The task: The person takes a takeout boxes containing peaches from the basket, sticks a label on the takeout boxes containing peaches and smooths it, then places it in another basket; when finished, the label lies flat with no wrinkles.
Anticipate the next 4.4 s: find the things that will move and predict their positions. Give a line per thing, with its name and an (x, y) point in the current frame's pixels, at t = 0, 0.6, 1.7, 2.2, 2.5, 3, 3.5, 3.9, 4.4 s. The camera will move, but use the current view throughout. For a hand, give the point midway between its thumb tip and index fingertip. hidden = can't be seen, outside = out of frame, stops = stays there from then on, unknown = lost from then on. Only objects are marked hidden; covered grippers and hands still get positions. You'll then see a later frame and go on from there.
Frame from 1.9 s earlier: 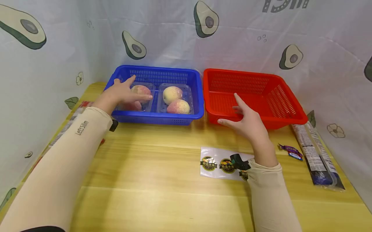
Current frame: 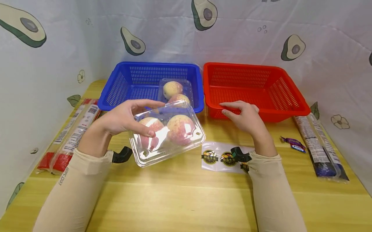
clear plastic box of two pink peaches: (167, 133) (169, 145) stops
round black and gold label: (210, 157) (210, 157) (210, 157) (208, 157) (209, 158) (187, 144) (171, 142) stops
left hand: (164, 119) (168, 134) (168, 141) stops
right hand: (229, 108) (229, 108) (215, 158) (216, 157) (218, 156) (194, 141) (176, 138) stops

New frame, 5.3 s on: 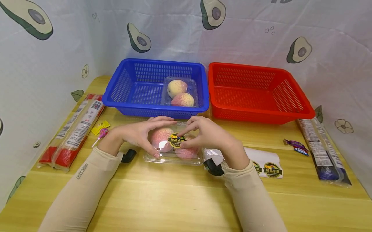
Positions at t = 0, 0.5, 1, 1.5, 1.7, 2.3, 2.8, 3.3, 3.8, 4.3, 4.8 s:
clear plastic box of two pink peaches: (174, 143) (174, 143) (174, 141) (175, 141) (175, 141) (174, 143) (177, 146) (220, 91) (234, 89) (229, 91) (231, 91)
round black and gold label: (176, 140) (176, 140) (177, 139) (177, 139) (177, 139) (176, 141) (175, 146) (224, 81) (235, 78) (229, 88) (230, 87)
left hand: (175, 140) (174, 140) (172, 137) (153, 107) (143, 96) (127, 89) unknown
right hand: (186, 143) (187, 142) (194, 139) (196, 137) (197, 138) (196, 140) (199, 140) (252, 79) (256, 78) (244, 97) (245, 100)

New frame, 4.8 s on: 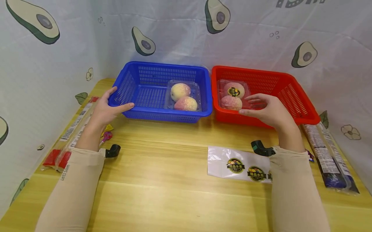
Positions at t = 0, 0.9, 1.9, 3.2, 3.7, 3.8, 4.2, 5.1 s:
clear plastic box of two yellow-pink peaches: (183, 97) (183, 97) (184, 97) (189, 107) (181, 150) (181, 150) (178, 149) (178, 149)
right hand: (250, 105) (245, 113) (245, 113) (245, 113) (245, 112) (245, 113) (245, 113) (239, 167)

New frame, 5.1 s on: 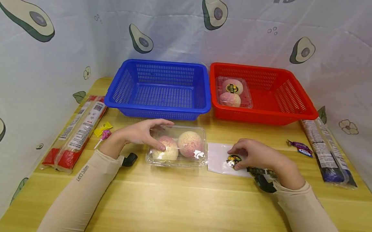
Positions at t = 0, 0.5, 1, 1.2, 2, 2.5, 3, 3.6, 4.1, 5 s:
round black and gold label: (234, 161) (237, 162) (214, 138) (192, 135) (179, 142) (178, 142) (179, 142) (180, 142) (181, 142) (183, 144)
right hand: (238, 164) (242, 161) (221, 138) (199, 133) (182, 139) (182, 146) (186, 145) (192, 144) (198, 141) (202, 142)

